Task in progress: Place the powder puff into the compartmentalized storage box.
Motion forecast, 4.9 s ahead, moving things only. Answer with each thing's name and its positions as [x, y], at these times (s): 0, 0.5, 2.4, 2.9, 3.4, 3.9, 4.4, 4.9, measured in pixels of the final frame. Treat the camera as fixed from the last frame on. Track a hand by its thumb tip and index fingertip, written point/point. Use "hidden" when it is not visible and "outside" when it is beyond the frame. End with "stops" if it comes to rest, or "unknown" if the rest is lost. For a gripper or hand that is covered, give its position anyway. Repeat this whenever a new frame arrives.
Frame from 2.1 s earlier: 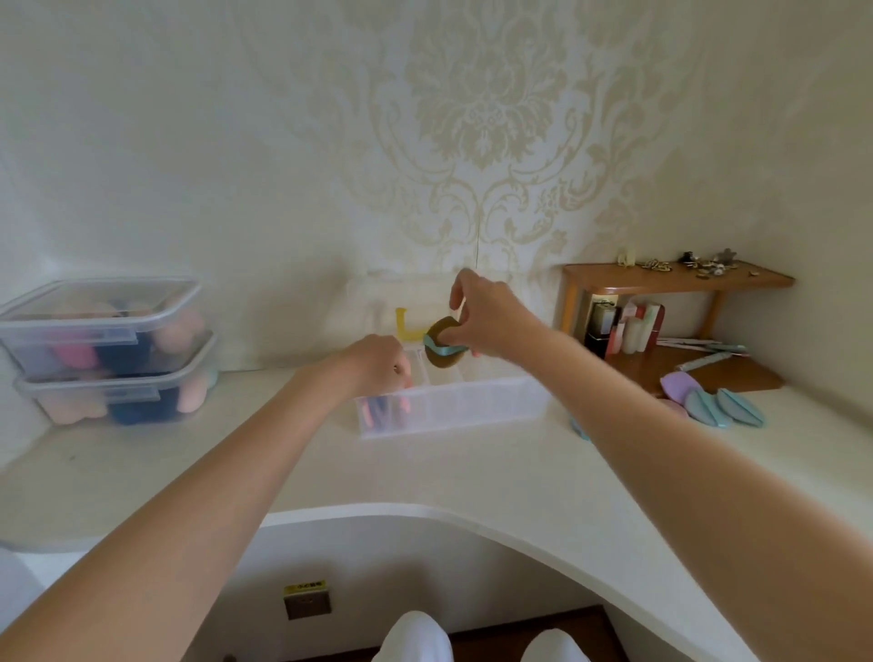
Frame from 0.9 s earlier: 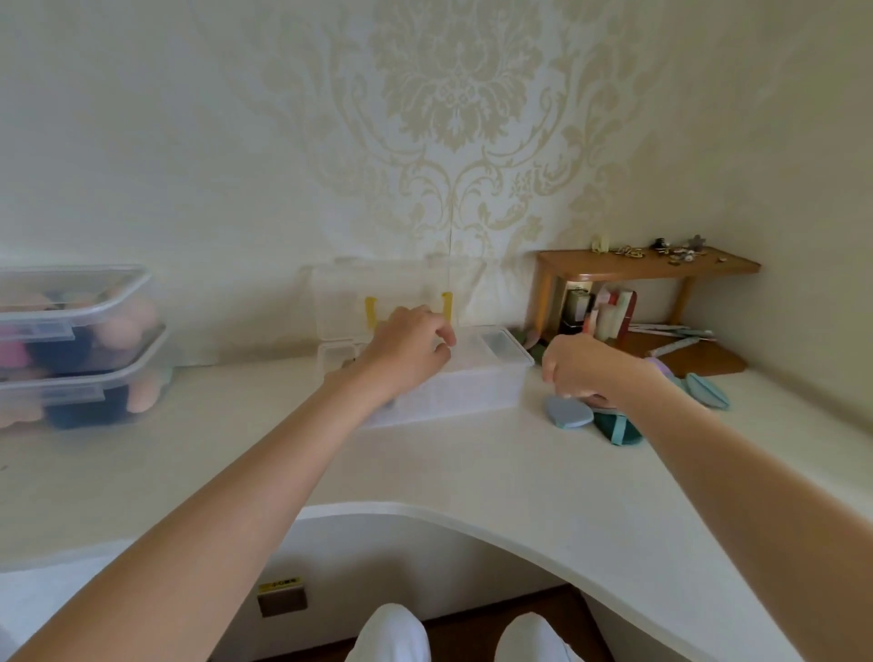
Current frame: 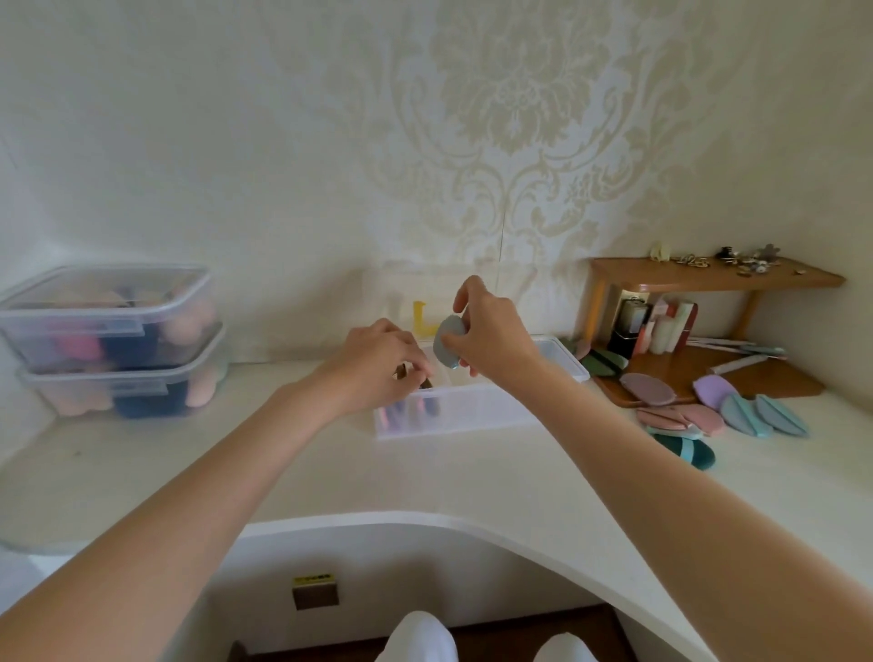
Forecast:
pale blue powder puff: [449, 341] [431, 345] hidden hidden hidden hidden hidden hidden
olive green powder puff: [610, 359] [610, 359] [610, 359] [610, 359] [610, 359] [610, 359] [597, 363] [480, 334]
left hand: [422, 365]/[435, 374] [419, 364]/[427, 367] [420, 370]/[420, 360] [419, 378]/[422, 365] [429, 370]/[424, 375] [493, 338]/[504, 340] [488, 348]/[500, 345] [439, 338]/[449, 335]
right hand: [457, 330]/[456, 311] [429, 346]/[431, 328] unknown

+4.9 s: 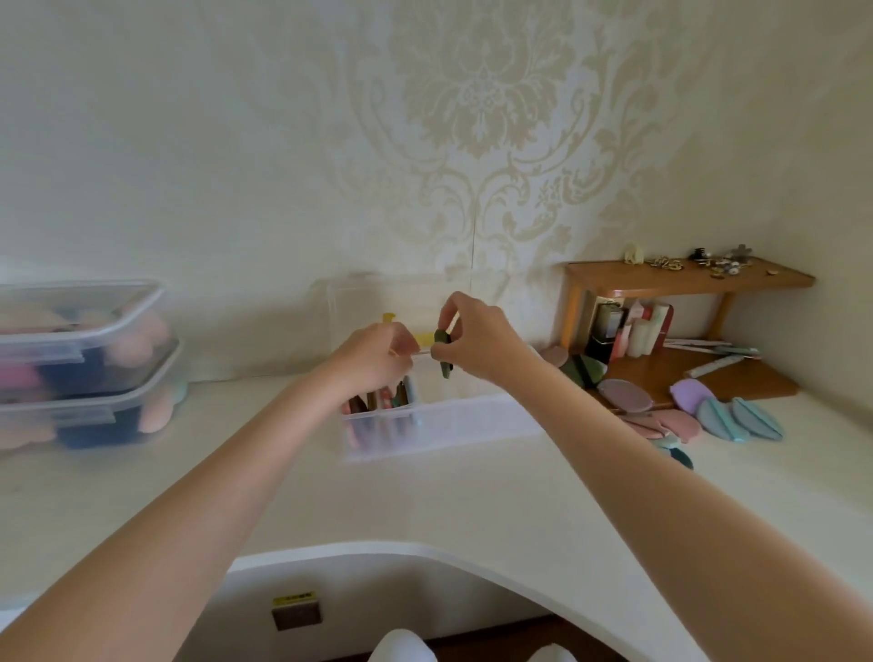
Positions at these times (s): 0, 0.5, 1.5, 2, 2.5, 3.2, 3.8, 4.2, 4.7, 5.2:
olive green powder puff: [443, 351] [418, 391] hidden hidden hidden hidden hidden hidden hidden hidden
brownish mauve powder puff: [554, 356] [554, 356] [553, 355] [444, 336] [425, 393] hidden hidden hidden hidden hidden
olive green puff with black ribbon: [584, 370] [584, 370] [584, 370] [584, 370] [584, 370] [584, 370] [471, 330] [440, 358] [442, 389] hidden
left hand: [407, 351]/[419, 347] [409, 376]/[422, 359] [455, 356]/[465, 352] [423, 370]/[437, 364] [422, 379]/[424, 375] [460, 363]/[470, 358] [431, 374]/[442, 367] [431, 390]/[424, 381] [435, 356]/[444, 338] [517, 372]/[523, 364]
right hand: [433, 350]/[441, 330] [424, 369]/[413, 382] [562, 341]/[565, 350] [450, 333]/[444, 333] [440, 369]/[425, 376] [567, 358]/[580, 352] [471, 307]/[471, 294] [438, 348]/[438, 342] [466, 329]/[456, 331] [609, 387]/[611, 373]

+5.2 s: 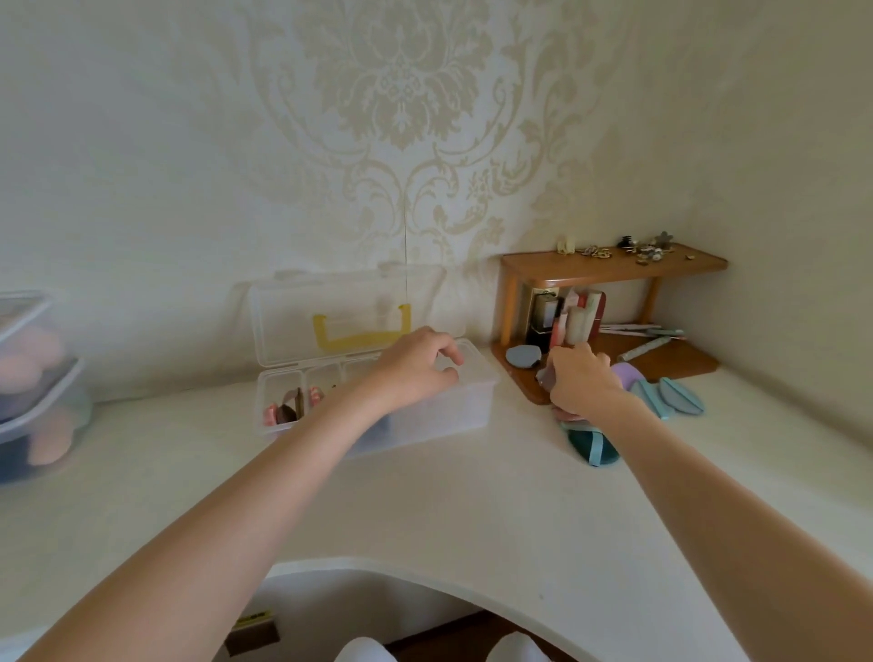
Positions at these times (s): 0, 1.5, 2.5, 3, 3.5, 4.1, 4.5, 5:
light blue puff with dark underside: [524, 355] [514, 351] [557, 378] [520, 343] [481, 306] [404, 372] [407, 384] hidden
left hand: [454, 368]/[461, 359] [403, 386]/[399, 382] [382, 360]/[403, 360] [400, 380]/[397, 386] [396, 376]/[402, 385] [400, 368]/[389, 381] [399, 349]/[408, 349] [477, 364]/[488, 369]
right hand: [547, 376]/[550, 362] [522, 353]/[518, 350] [403, 373]/[401, 386] [539, 377]/[542, 369] [490, 299]/[498, 310] [408, 360]/[424, 375] [421, 348]/[424, 346] [559, 420]/[572, 405]

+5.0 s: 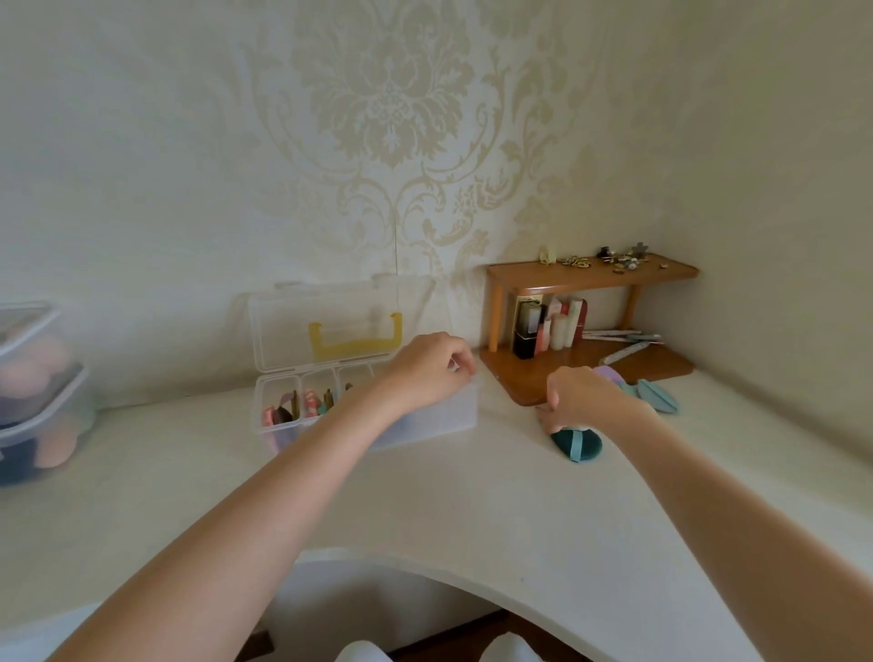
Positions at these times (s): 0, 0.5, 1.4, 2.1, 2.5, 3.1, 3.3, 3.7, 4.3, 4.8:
pink puff with ribbon: [548, 415] [501, 332] hidden hidden hidden hidden hidden hidden hidden hidden
gray-green powder puff: [552, 419] [552, 419] [552, 419] [540, 385] [454, 375] hidden hidden hidden hidden hidden
dark teal puff with light blue ribbon: [577, 442] [577, 442] [577, 442] [565, 433] [549, 454] [549, 454] [557, 454] [477, 343] [454, 390] [455, 385]
left hand: [464, 366]/[474, 371] [400, 353]/[407, 340] [416, 379]/[401, 385] [437, 388]/[442, 408] [449, 382]/[433, 405] [442, 372]/[451, 387] [445, 376]/[455, 398] [445, 378]/[436, 405] [440, 372]/[441, 387] [449, 366]/[439, 358]
right hand: [542, 419]/[554, 405] [495, 322]/[507, 318] [524, 386]/[527, 375] [541, 358]/[552, 352] [456, 351]/[463, 358] [503, 343]/[510, 344] [545, 456]/[542, 436] [474, 334]/[484, 335] [446, 363]/[451, 363] [460, 387]/[456, 383]

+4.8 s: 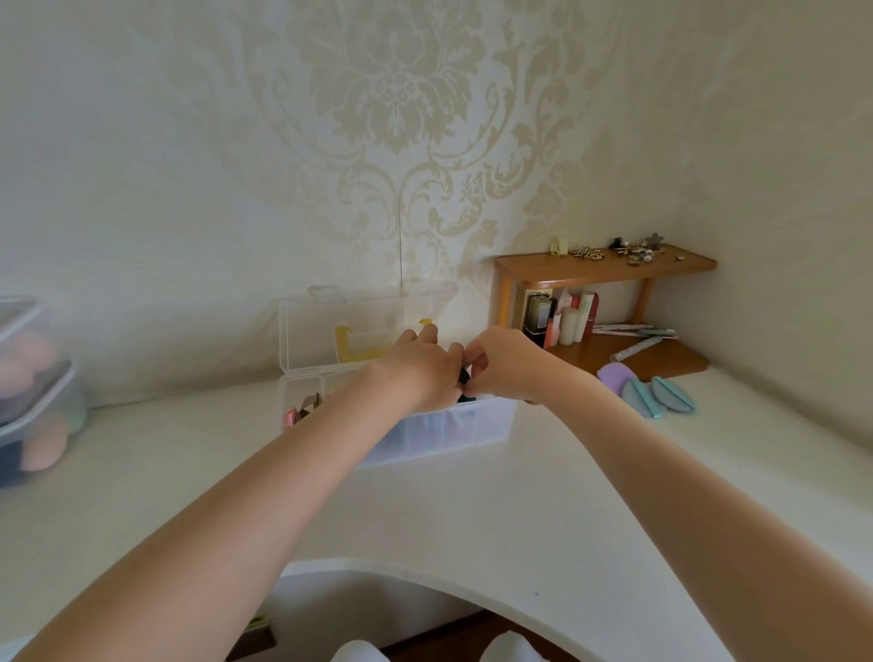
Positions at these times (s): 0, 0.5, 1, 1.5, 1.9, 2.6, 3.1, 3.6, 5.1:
plain pink powder puff: [596, 408] [590, 407] [584, 407] [529, 324] [478, 383] hidden hidden hidden hidden
lavender powder puff: [615, 377] [615, 377] [615, 377] [615, 377] [615, 377] [597, 377] [502, 361] [489, 382] [492, 390]
aqua teardrop puff with ribbon: [642, 399] [642, 399] [642, 399] [642, 399] [642, 399] [642, 399] [642, 399] [642, 399] [507, 380]
left hand: [456, 364]/[446, 355] [451, 352]/[460, 342] [466, 372]/[470, 369] [443, 368]/[468, 380] [452, 353]/[473, 356] [483, 367]/[500, 379] [478, 367]/[479, 382] [468, 374]/[481, 377] [473, 376]/[486, 365]
right hand: [468, 386]/[464, 382] [445, 380]/[449, 374] [575, 400]/[589, 384] [528, 302]/[532, 313] [479, 367]/[478, 369] [595, 380]/[604, 356] [496, 345]/[498, 334] [489, 367]/[477, 367] [495, 359]/[484, 366]

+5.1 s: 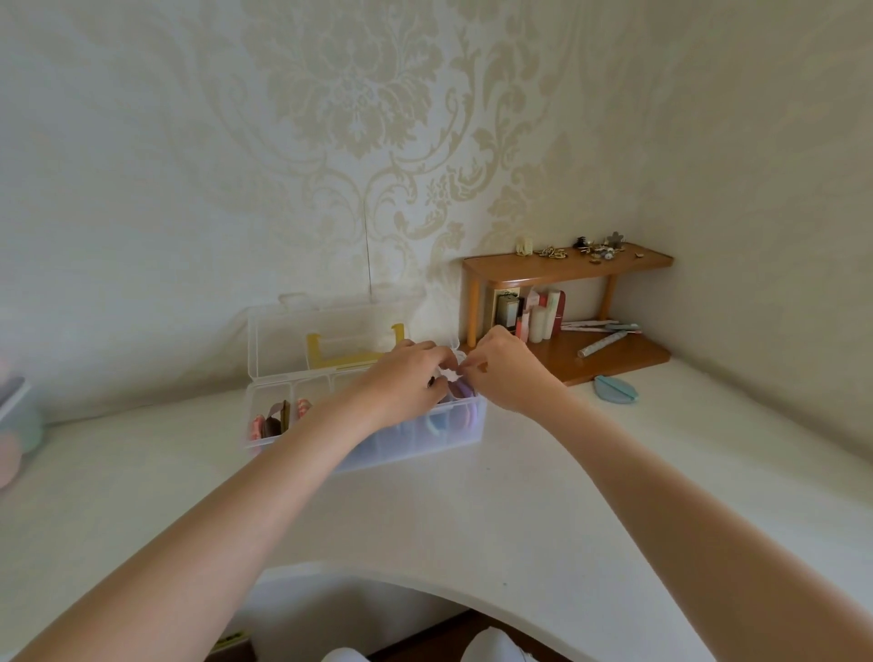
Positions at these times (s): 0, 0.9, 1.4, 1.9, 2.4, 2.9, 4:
lavender powder puff: [461, 389] [481, 393] stops
aqua oval puff with ribbon: [615, 389] [522, 326] [461, 346] [444, 355] [462, 349] [457, 358] hidden
left hand: [441, 376]/[455, 365] [418, 366]/[440, 382] [433, 380]/[457, 380] [440, 367]/[441, 375] [433, 376]/[454, 369] [453, 376]/[450, 373] [429, 376]/[441, 381]
right hand: [462, 358]/[453, 365] [503, 325]/[500, 308] [445, 360]/[436, 331] [433, 376]/[426, 338] [443, 358]/[444, 319] [438, 373]/[437, 334] [441, 380]/[465, 384]

